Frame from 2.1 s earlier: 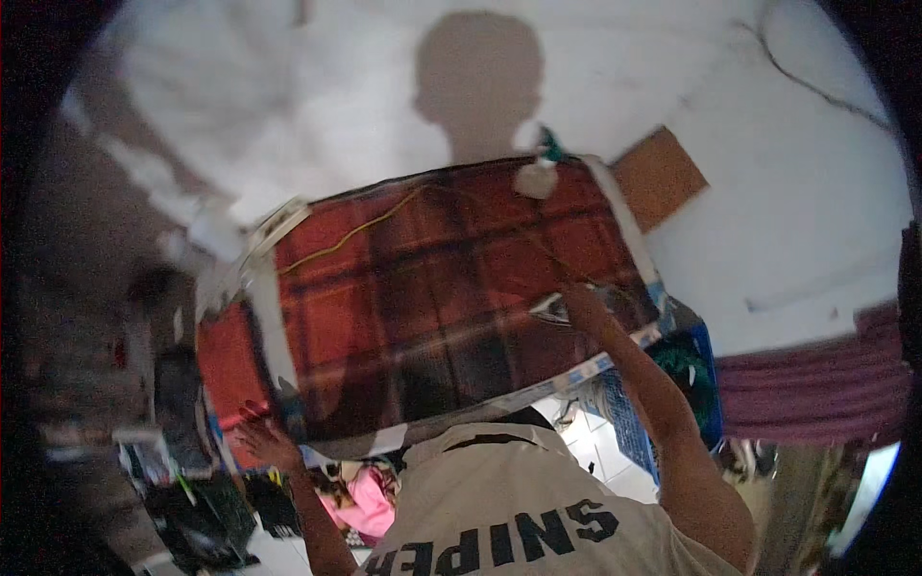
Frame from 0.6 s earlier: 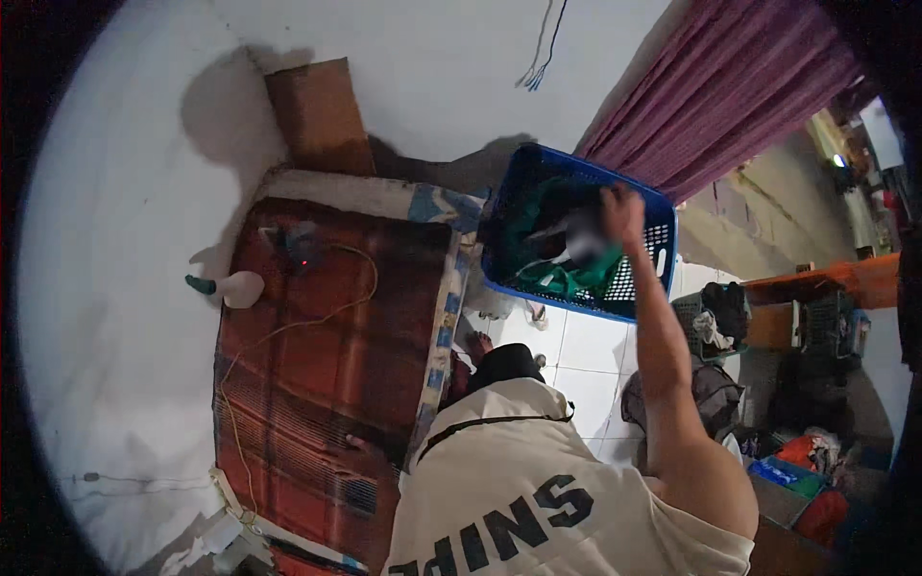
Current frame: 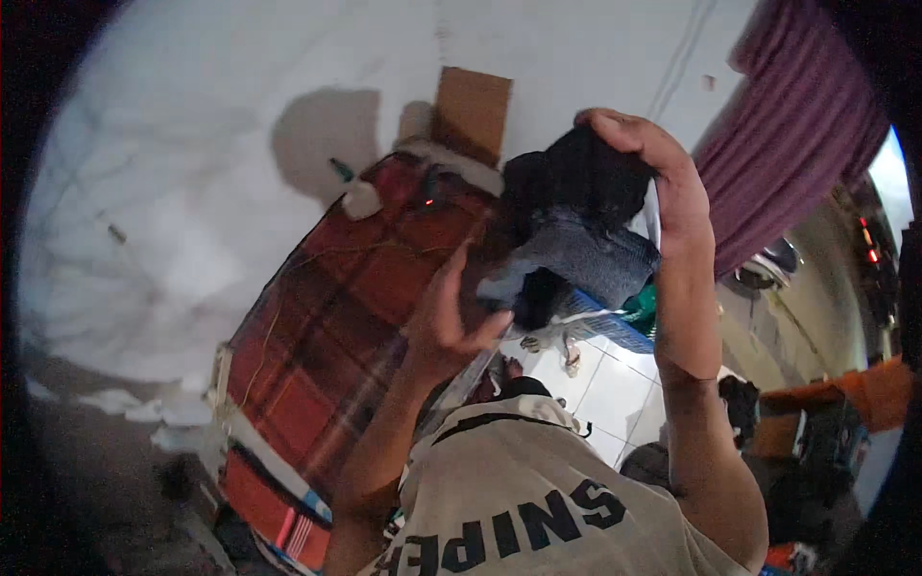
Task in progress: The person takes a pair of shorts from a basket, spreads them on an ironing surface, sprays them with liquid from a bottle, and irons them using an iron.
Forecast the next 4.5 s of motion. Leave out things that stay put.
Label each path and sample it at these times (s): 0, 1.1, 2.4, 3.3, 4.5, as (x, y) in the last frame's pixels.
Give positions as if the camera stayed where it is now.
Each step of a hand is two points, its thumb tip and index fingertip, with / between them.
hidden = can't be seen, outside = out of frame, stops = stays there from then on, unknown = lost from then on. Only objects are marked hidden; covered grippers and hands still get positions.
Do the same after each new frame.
black patterned shorts with grey waistband: (573, 223) (337, 348) (424, 364) (423, 326) (374, 391)
left hand: (483, 301)/(467, 262) (323, 364)/(311, 358) (403, 298)/(408, 288) (272, 414)/(284, 396) (277, 434)/(281, 417)
right hand: (616, 123)/(581, 120) (275, 320)/(287, 312) (440, 297)/(437, 290) (535, 204)/(529, 197) (365, 278)/(339, 269)

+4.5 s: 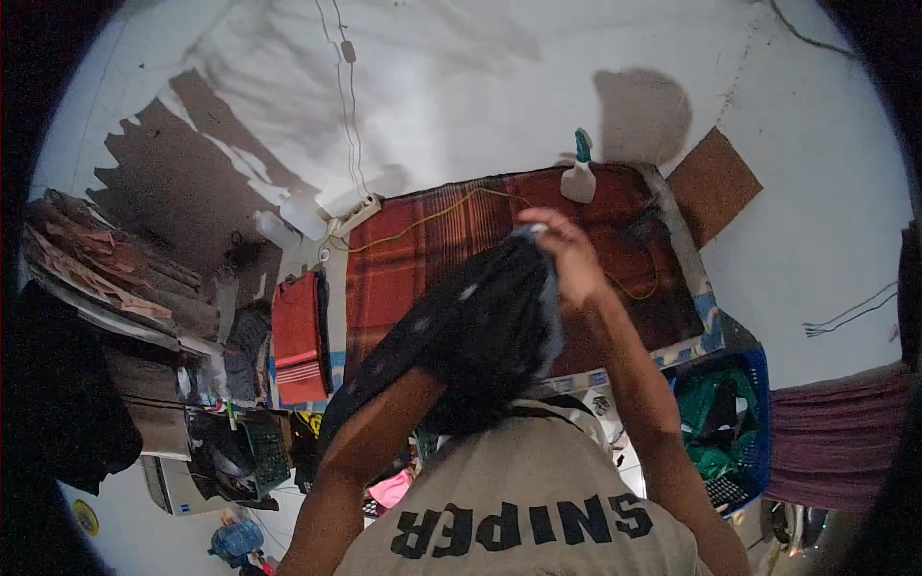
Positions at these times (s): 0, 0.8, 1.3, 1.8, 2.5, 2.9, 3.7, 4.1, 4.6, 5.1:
black patterned shorts with grey waistband: (468, 331) (490, 222) (488, 251) (522, 242) (501, 258) (532, 233) (552, 200) (509, 169) (490, 320) (472, 316)
left hand: (366, 295)/(381, 286) (457, 244)/(426, 213) (425, 178)/(416, 162) (496, 165)/(495, 149) (363, 174)/(380, 160) (393, 161)/(379, 169) (452, 75)/(455, 64) (396, 126)/(404, 115) (391, 327)/(376, 319) (396, 336)/(382, 335)
right hand: (536, 245)/(522, 220) (498, 191)/(492, 137) (577, 241)/(563, 195) (548, 171)/(547, 163) (637, 179)/(645, 178) (673, 191)/(693, 185) (679, 163)/(695, 149) (553, 260)/(558, 217) (462, 381)/(463, 369) (590, 310)/(605, 305)

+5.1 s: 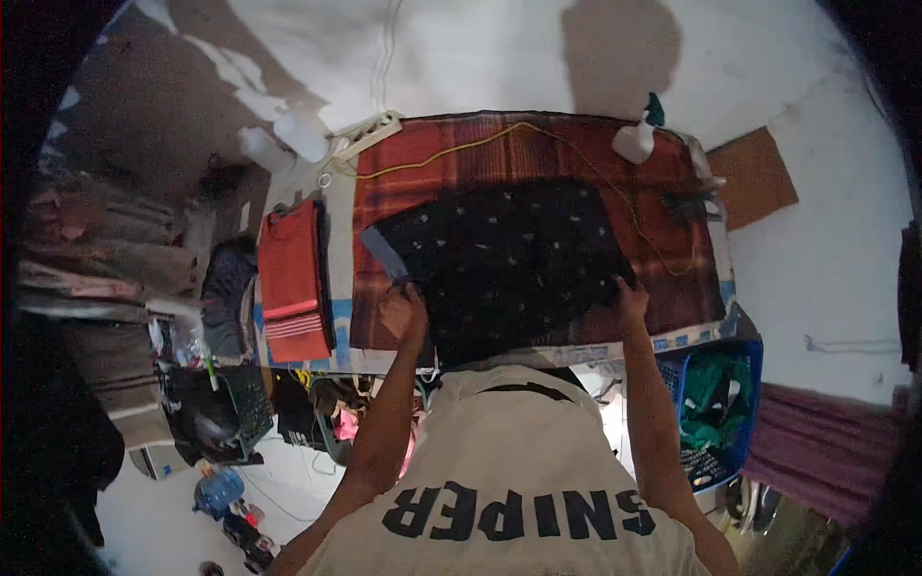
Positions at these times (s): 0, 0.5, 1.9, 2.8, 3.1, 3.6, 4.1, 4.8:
electric iron with yellow cord: (691, 202) (691, 202) (691, 202) (691, 202) (691, 202) (659, 218) (566, 243) (528, 242)
left hand: (417, 285)/(399, 283) (385, 279)/(365, 280) (572, 183)/(560, 180) (592, 261)/(573, 232) (611, 257)/(595, 226) (553, 288)/(546, 259) (500, 287)/(483, 257) (457, 289)/(455, 275)
right hand: (623, 278)/(635, 275) (613, 282)/(618, 276) (607, 290)/(613, 284) (616, 290)/(621, 282) (653, 264)/(661, 259) (657, 212)/(661, 207) (557, 237)/(567, 233) (513, 251)/(523, 241)

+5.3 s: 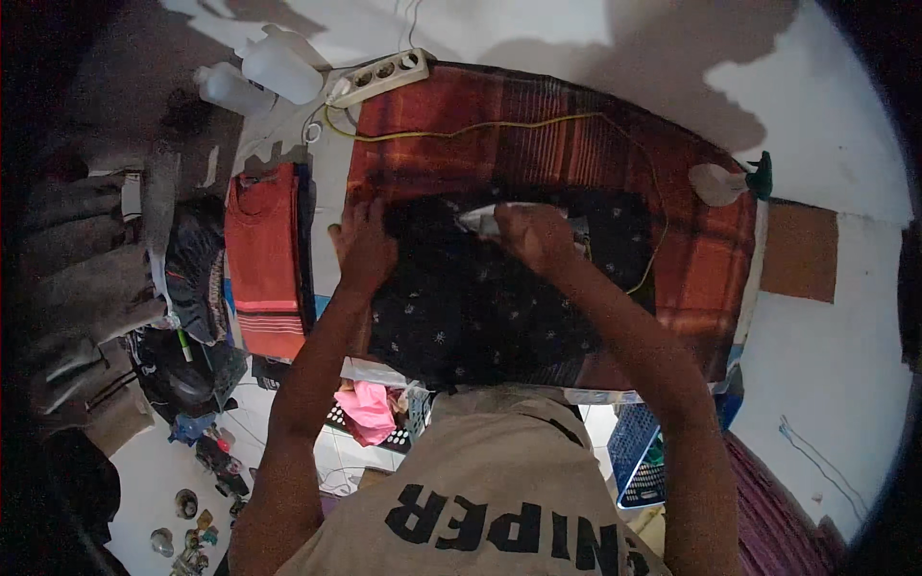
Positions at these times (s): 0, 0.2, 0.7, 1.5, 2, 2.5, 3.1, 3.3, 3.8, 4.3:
electric iron with yellow cord: (521, 228) (496, 224) (449, 206) (553, 259) (566, 308) (631, 242) (590, 237) (569, 247) (589, 316) (636, 212)
left hand: (386, 236)/(377, 203) (362, 243)/(349, 212) (361, 233)/(348, 208) (452, 229)/(455, 195) (457, 224)/(455, 188) (506, 180)/(493, 174) (468, 190)/(452, 180) (436, 190)/(419, 183) (433, 184)/(422, 172) (578, 328)/(559, 298)
right hand: (489, 232)/(505, 219) (463, 229)/(475, 213) (404, 214)/(408, 210) (534, 248)/(545, 236) (552, 311)/(562, 299) (626, 232)/(640, 234) (567, 237)/(577, 221) (546, 260)/(555, 240) (581, 337)/(577, 320) (614, 202)/(631, 186)

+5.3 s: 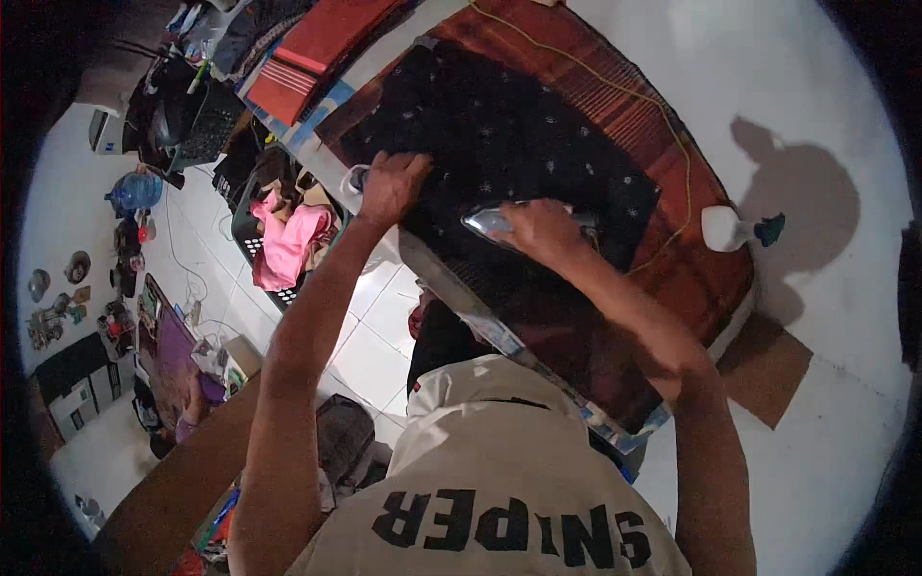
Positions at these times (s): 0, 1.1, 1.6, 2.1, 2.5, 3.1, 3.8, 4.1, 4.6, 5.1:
electric iron with yellow cord: (526, 226) (433, 233) (437, 221) (415, 226) (534, 281) (570, 243) (590, 268) (603, 192) (682, 269) (707, 290)
left hand: (426, 170)/(427, 162) (354, 177)/(355, 175) (349, 168)/(356, 162) (352, 173)/(355, 165) (345, 178)/(334, 166) (478, 269)/(462, 230) (482, 270)/(480, 234) (502, 265)/(495, 223) (561, 193)/(546, 150) (644, 221)/(640, 177)
right hand: (496, 226)/(512, 208) (409, 234)/(417, 225) (417, 219)/(422, 211) (382, 219)/(387, 215) (519, 293)/(525, 276) (547, 243)/(565, 225) (568, 270)/(583, 259) (591, 170)/(610, 174) (680, 251)/(689, 249) (740, 229)/(754, 229)

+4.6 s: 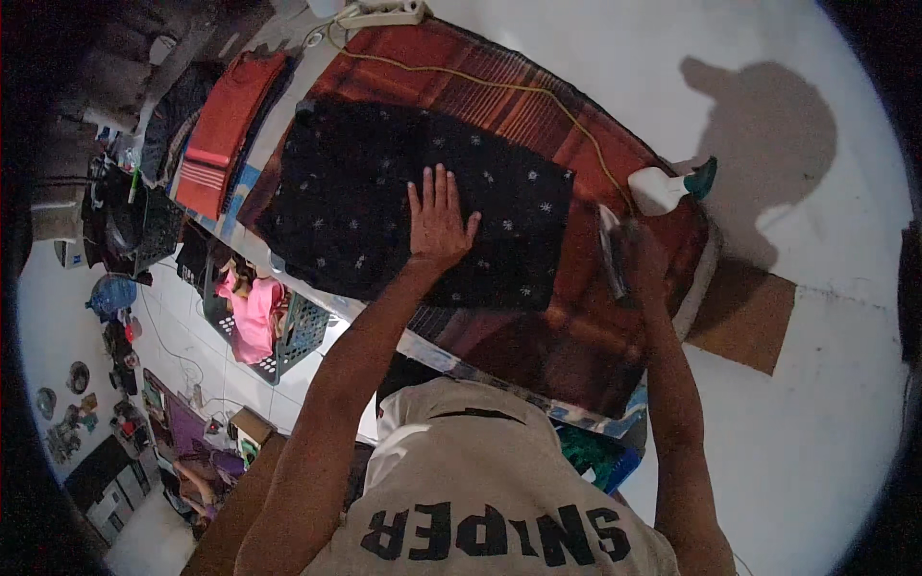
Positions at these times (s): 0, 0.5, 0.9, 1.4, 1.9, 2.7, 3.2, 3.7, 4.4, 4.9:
electric iron with yellow cord: (619, 252) (653, 265) (653, 265) (653, 265) (653, 265) (653, 265) (653, 265) (620, 277) (502, 286) (490, 294)
white spray bottle with green trigger: (661, 189) (667, 192) (657, 191) (485, 156) (563, 285) (431, 325) (645, 142) (636, 142) stops
left hand: (476, 211)/(451, 173) (572, 213)/(557, 170) (516, 189)/(487, 153) (552, 300)/(549, 267) (351, 279)/(351, 251) (328, 236)/(334, 214) (466, 327)/(467, 287) (493, 343)/(502, 319) (362, 290)/(349, 279) (353, 287)/(338, 270)
right hand: (616, 232)/(628, 227) (676, 192)/(695, 186) (678, 144)/(672, 148) (417, 86)/(440, 107) (533, 198)/(540, 218) (404, 242)/(411, 253) (665, 117)/(677, 119) (616, 257)/(629, 247) (482, 313)/(502, 288) (463, 306)/(485, 281)

